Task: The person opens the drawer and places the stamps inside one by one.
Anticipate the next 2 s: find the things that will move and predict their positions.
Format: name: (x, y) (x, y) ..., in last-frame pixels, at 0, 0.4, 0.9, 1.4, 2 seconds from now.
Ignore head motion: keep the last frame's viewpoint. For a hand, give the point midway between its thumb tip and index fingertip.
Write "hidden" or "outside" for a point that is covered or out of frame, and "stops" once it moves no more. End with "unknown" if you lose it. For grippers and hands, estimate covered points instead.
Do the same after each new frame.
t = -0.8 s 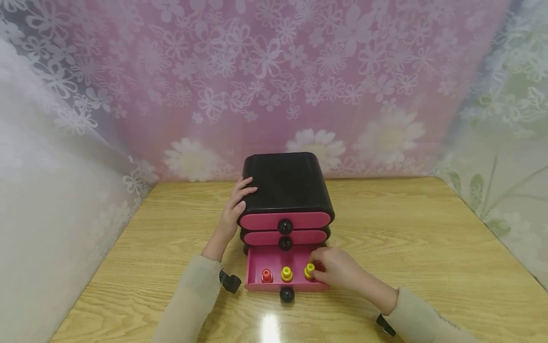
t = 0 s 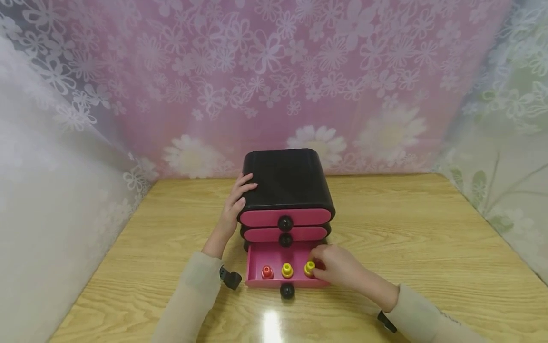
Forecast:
right hand: (316, 268) (310, 269) (306, 299) (301, 301) (296, 295)

